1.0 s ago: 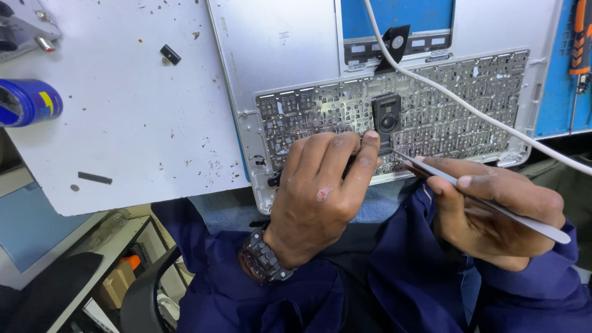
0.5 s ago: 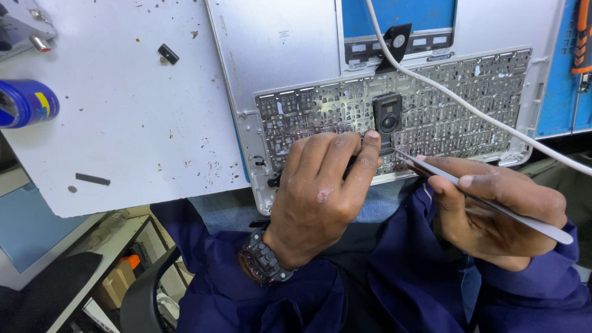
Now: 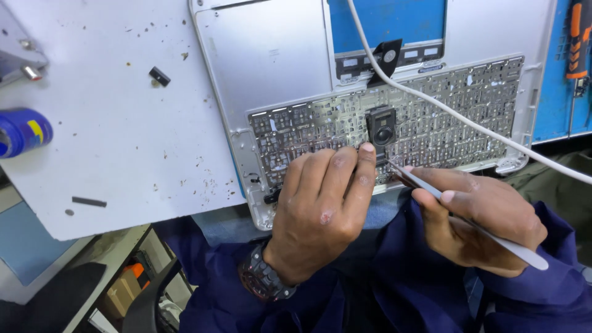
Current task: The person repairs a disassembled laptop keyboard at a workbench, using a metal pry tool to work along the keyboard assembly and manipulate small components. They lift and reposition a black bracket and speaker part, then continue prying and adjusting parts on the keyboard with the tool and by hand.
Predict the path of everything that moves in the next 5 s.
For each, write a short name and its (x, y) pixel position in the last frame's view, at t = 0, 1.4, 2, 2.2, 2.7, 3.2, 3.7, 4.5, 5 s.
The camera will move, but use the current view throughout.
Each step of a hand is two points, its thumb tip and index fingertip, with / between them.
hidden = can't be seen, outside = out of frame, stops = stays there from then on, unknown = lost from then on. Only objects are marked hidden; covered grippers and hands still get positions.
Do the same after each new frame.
metal tweezers: (467, 216) (500, 205) (483, 192) (482, 186) (485, 188) (445, 227) (409, 221) (477, 262) (543, 306)
black laptop speaker assembly: (380, 137) (388, 146) (382, 145) (381, 145) (381, 145) (382, 144) (385, 141) (418, 171) (464, 214)
left hand: (367, 150)/(367, 152) (371, 167)/(376, 153) (364, 173)/(370, 153) (364, 172)/(370, 153) (363, 171)/(370, 153) (363, 170)/(370, 152) (365, 168)/(373, 149) (412, 200)/(405, 178) (444, 244)/(448, 226)
right hand: (420, 191)/(439, 203) (427, 188)/(424, 161) (419, 168)/(502, 164) (427, 164)/(546, 203) (422, 163)/(502, 172) (401, 202)/(435, 217) (389, 212)/(398, 205) (439, 261)/(433, 230) (497, 309)/(497, 282)

